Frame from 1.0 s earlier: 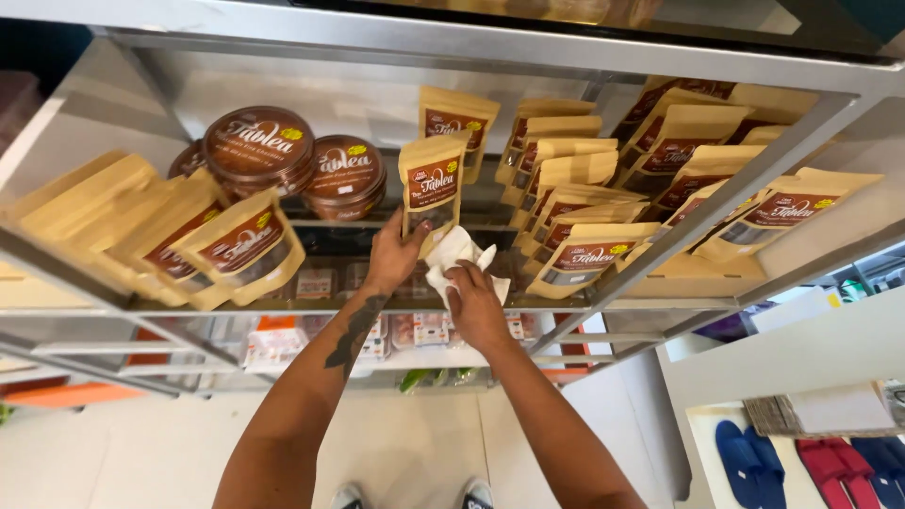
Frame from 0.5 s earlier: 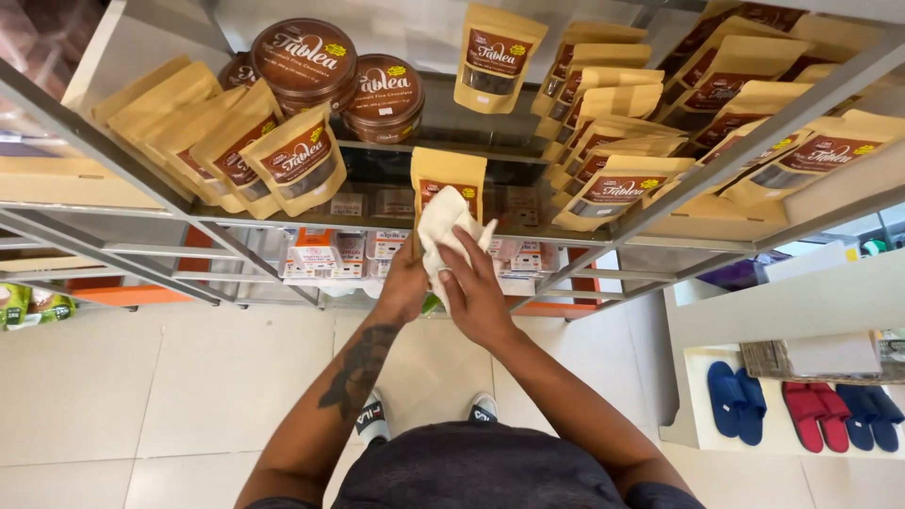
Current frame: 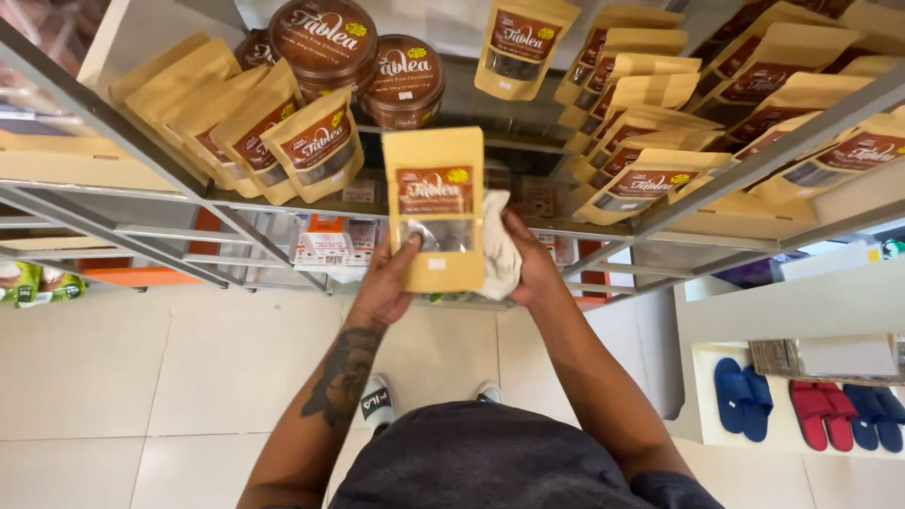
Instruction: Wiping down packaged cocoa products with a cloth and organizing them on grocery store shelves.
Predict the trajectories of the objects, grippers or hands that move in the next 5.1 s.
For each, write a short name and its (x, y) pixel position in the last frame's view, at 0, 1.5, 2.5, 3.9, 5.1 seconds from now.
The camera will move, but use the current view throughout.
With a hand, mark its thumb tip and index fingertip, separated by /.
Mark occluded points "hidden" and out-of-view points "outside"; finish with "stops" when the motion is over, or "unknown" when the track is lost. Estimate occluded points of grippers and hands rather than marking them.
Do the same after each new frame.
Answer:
white cloth: (498, 247) (486, 149) (658, 273) (539, 225) (490, 237)
tan Tablea cocoa pouch: (436, 209) (401, 149) (390, 146) (390, 146) (401, 157)
tan Tablea cocoa pouch: (639, 188) (639, 188) (663, 195) (463, 192) (462, 151)
left hand: (417, 237)/(420, 217) (392, 203)/(370, 180) (621, 213)/(613, 203) (438, 220)/(437, 204) (419, 205)/(409, 187)
right hand: (505, 220)/(489, 202) (476, 175)/(475, 148) (660, 290)/(667, 267) (540, 256)/(543, 226) (475, 209)/(496, 153)

